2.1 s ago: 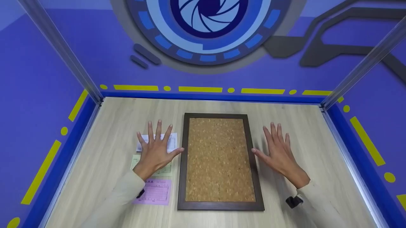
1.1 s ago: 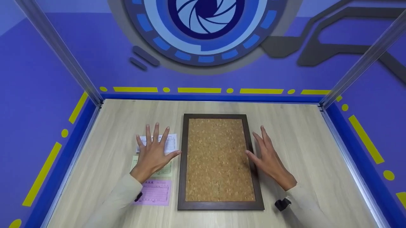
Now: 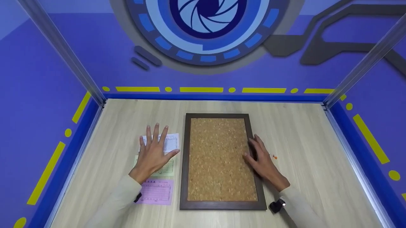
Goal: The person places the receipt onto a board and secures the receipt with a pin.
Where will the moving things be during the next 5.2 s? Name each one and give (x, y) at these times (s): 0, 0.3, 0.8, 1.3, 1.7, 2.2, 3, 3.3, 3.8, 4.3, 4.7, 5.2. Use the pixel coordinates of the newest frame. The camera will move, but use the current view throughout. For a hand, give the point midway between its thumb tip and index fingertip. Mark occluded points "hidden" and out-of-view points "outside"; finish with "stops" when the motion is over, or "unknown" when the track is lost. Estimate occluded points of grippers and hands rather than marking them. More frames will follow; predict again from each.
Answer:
left hand: (175, 141) (175, 140) (173, 139) (168, 140) (165, 139) (159, 138) (151, 140) (148, 141) (144, 140) stops

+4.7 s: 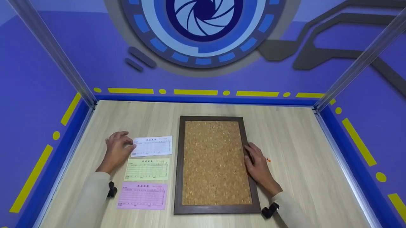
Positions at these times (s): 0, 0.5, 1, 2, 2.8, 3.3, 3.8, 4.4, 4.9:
left hand: (137, 147) (137, 147) (139, 143) (140, 141) (138, 140) (138, 140) (138, 137) (138, 135) (138, 134)

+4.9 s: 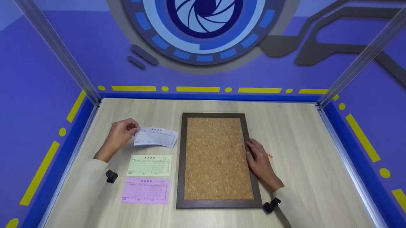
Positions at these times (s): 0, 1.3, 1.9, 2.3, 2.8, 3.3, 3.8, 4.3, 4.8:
white paper receipt: (156, 137) (162, 136) (166, 135) (170, 136) (173, 137) (175, 136) (179, 137) (181, 138) (184, 139)
left hand: (141, 130) (145, 131) (150, 130) (153, 131) (156, 131) (158, 131) (162, 132) (165, 132) (168, 133)

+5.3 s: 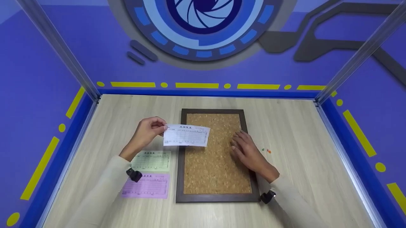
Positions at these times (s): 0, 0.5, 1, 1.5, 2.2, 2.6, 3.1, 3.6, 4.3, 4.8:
white paper receipt: (187, 136) (192, 136) (195, 137) (198, 138) (201, 140) (203, 138) (206, 135) (211, 133) (214, 131) (215, 129)
left hand: (170, 129) (175, 130) (178, 131) (180, 131) (183, 134) (185, 133) (190, 130) (194, 127) (198, 124) (198, 123)
right hand: (234, 145) (229, 145) (224, 145) (220, 145) (223, 150) (225, 148) (229, 144) (231, 144) (233, 140) (234, 139)

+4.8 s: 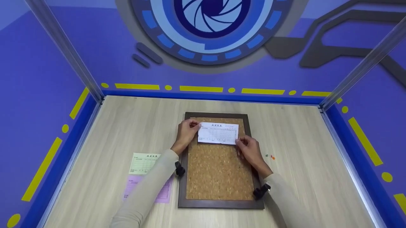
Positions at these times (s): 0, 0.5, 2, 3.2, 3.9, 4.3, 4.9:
right hand: (238, 144) (238, 145) (239, 145) (239, 145) (238, 144) (244, 146) (254, 151)

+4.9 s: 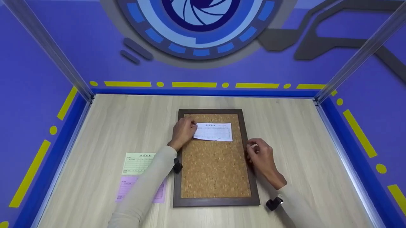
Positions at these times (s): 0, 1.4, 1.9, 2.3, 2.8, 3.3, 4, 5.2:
right hand: (249, 146) (263, 149) (263, 151) stops

